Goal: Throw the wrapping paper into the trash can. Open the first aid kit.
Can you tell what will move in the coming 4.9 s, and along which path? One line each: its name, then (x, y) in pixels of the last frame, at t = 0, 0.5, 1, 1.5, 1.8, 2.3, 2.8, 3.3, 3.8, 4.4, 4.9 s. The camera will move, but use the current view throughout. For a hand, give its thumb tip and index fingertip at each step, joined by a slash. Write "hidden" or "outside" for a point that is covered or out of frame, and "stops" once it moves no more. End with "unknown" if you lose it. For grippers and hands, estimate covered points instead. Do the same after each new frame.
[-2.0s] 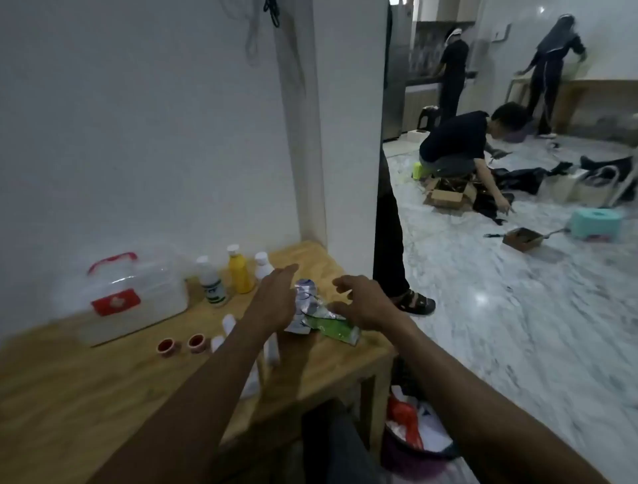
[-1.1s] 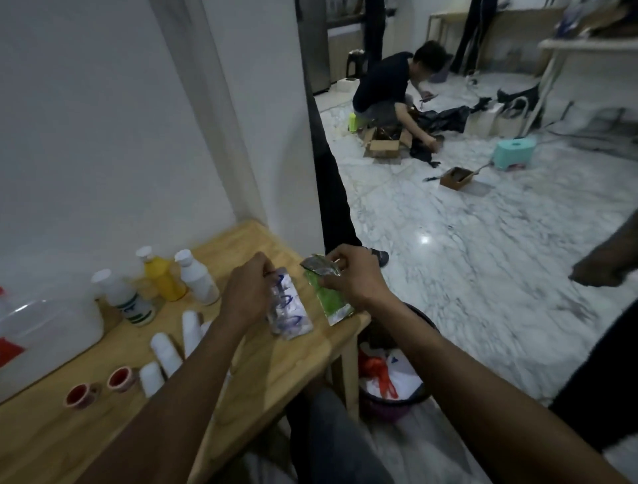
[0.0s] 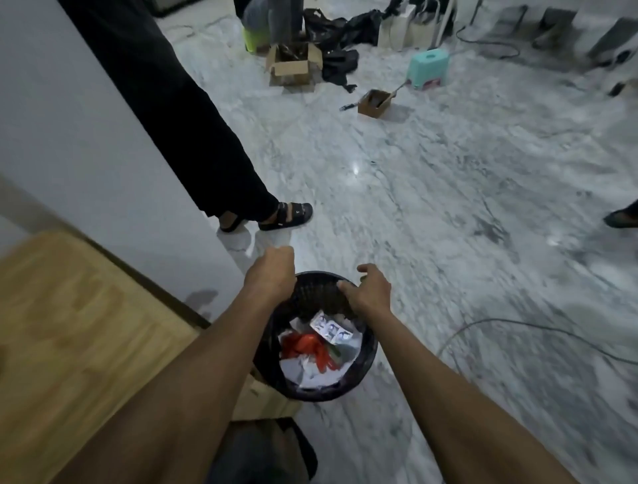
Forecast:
left hand: (286, 274)/(288, 262) (280, 268)/(273, 242) outside unknown
right hand: (338, 280)/(360, 268) (324, 261)/(341, 246) (19, 351)/(55, 296) unknown

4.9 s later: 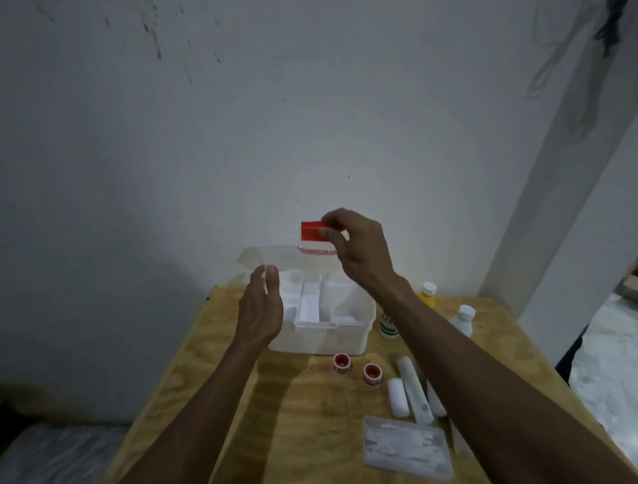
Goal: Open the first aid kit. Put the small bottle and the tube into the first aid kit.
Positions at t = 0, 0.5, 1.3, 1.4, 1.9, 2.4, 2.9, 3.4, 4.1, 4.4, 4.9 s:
flat clear plastic case: (407, 448) (407, 448) (407, 448) (407, 448) (407, 448) (396, 448) (361, 308) (341, 307) (343, 313) (340, 313) hidden
left hand: (270, 264)/(268, 266) (299, 287)/(278, 271) (298, 289)/(281, 275) (298, 289)/(282, 276) (296, 289)/(282, 281) (296, 288)/(283, 281) (294, 289)/(284, 284) (290, 290)/(284, 287) stops
right hand: (324, 227)/(325, 221) (324, 194)/(328, 189) (342, 200)/(345, 189) (350, 209)/(351, 197) (389, 325)/(383, 315) (374, 473)/(357, 405) (341, 282)/(354, 262) (326, 284)/(339, 278) (339, 294)/(345, 299) (337, 276)/(344, 288) (317, 271)/(321, 288)

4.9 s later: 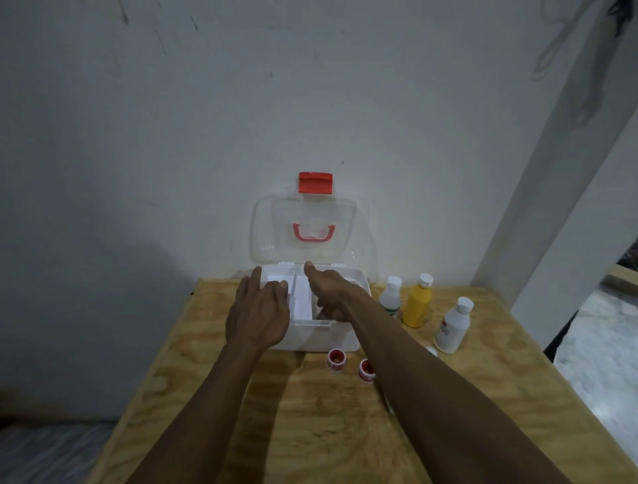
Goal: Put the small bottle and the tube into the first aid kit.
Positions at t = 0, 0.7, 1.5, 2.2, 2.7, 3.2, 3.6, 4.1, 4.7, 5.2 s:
small red and white tape roll: (337, 359) (337, 359) (339, 360) (301, 331) (268, 272) (270, 285) stops
small red and white tape roll: (367, 370) (367, 370) (368, 368) (344, 327) (287, 265) (283, 279) stops
short white gauze roll: (394, 394) (394, 394) (394, 394) (394, 394) (394, 394) (394, 394) (394, 394) (394, 394) (400, 403) (372, 393)
long white roll with blue print: (417, 387) (417, 387) (417, 387) (417, 387) (417, 387) (417, 387) (417, 387) (417, 387) (420, 392) (400, 373)
left hand: (279, 286)/(277, 285) (283, 282)/(277, 275) (350, 369)/(347, 359) (310, 343)/(305, 335) (275, 272)/(268, 266) (274, 279)/(266, 275) (272, 277)/(263, 272) (362, 343)/(355, 328) (406, 386)/(390, 385) (376, 381)/(371, 379)
right hand: (309, 263)/(313, 280) (317, 261)/(319, 279) (363, 370)/(364, 361) (338, 332)/(340, 327) (279, 267)/(283, 263) (280, 275)/(282, 270) (300, 273)/(293, 263) (410, 326)/(404, 319) (405, 371)/(422, 364) (388, 359)/(393, 344)

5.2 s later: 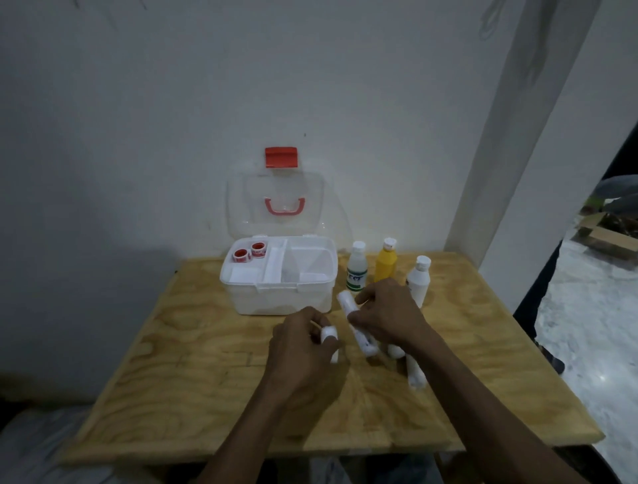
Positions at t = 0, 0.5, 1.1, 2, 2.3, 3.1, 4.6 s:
short white gauze roll: (330, 341) (236, 260) (247, 271) (242, 270) stops
long white roll with blue print: (357, 323) (287, 247) (271, 265) (277, 256) stops
long white roll: (395, 348) (395, 348) (395, 348) (395, 348) (395, 348) (379, 335) (293, 273)
long white roll: (415, 369) (415, 369) (415, 369) (415, 369) (415, 369) (404, 346) (305, 271)
left hand: (335, 332)/(331, 330) (239, 253)/(233, 250) (251, 262)/(243, 255) (363, 325)/(355, 312) (401, 311)/(387, 298) (382, 315)/(376, 305) (293, 270)/(296, 258)
right hand: (349, 313)/(355, 302) (281, 242)/(296, 229) (271, 254)/(281, 243) (410, 303)/(407, 297) (411, 329)/(421, 318) (391, 331)/(391, 315) (320, 273)/(305, 251)

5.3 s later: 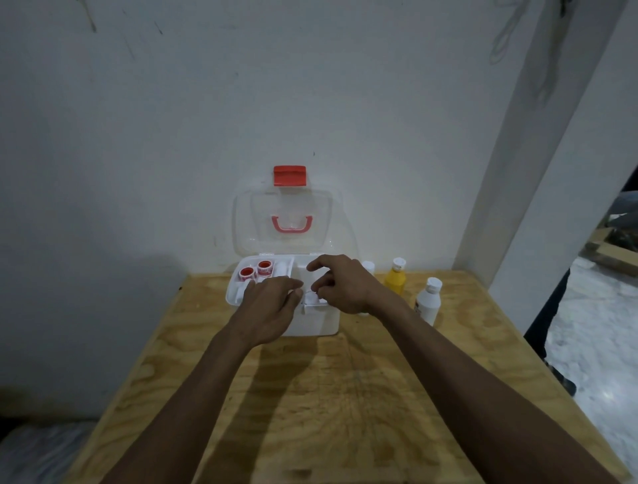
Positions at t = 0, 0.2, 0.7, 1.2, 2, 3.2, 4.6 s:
white bottle with green label: (368, 270) (368, 270) (368, 270) (375, 288) (300, 250) (304, 279) (304, 279)
yellow bottle with white cap: (395, 276) (395, 276) (395, 276) (395, 276) (395, 276) (395, 276) (315, 241)
small white bottle: (428, 302) (428, 302) (428, 302) (429, 305) (340, 254) (328, 283) (328, 283)
left hand: (297, 291)/(301, 284) (298, 290)/(301, 280) (369, 272)/(367, 249) (378, 277)/(375, 259) (295, 228)/(290, 210) (303, 272)/(296, 249) (270, 277)/(268, 268)
right hand: (323, 293)/(310, 267) (324, 287)/(313, 266) (422, 268)/(425, 251) (428, 288)/(431, 273) (340, 234)/(342, 216) (340, 267)/(336, 243) (314, 216)/(315, 198)

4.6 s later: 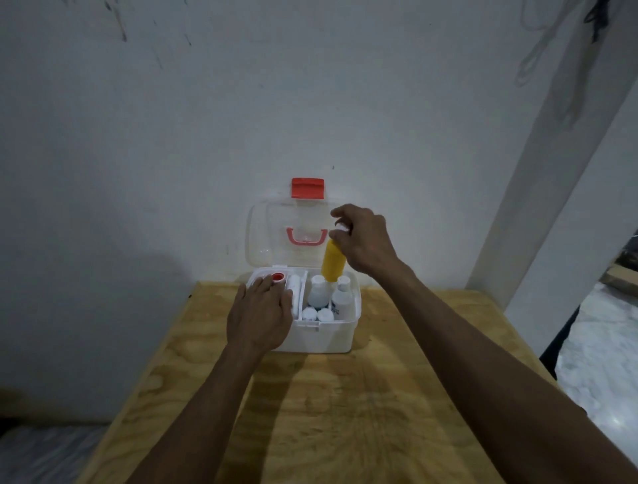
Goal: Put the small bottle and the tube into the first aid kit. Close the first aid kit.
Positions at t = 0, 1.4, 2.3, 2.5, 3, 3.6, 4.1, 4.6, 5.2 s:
clear first aid kit with red latch: (305, 304) (304, 302) (305, 309) (302, 313) (301, 317) (302, 316) (308, 311) (320, 287) (322, 285)
yellow bottle with white cap: (334, 256) (329, 287) (329, 287) hidden hidden hidden hidden hidden hidden
left hand: (285, 291)/(282, 281) (282, 292)/(282, 282) (264, 271)/(253, 245) (263, 273)/(268, 261) (279, 301)/(278, 279) (296, 322)/(277, 284) (302, 319)/(284, 281) (312, 291)/(298, 263) (315, 287)/(299, 261)
right hand: (334, 231)/(334, 212) (315, 191)/(323, 181) (315, 236)/(315, 234) (314, 276)/(315, 270) (306, 343)/(311, 317) (305, 323)/(331, 281) (317, 317)/(344, 278) (329, 288)/(352, 257) (330, 283)/(353, 255)

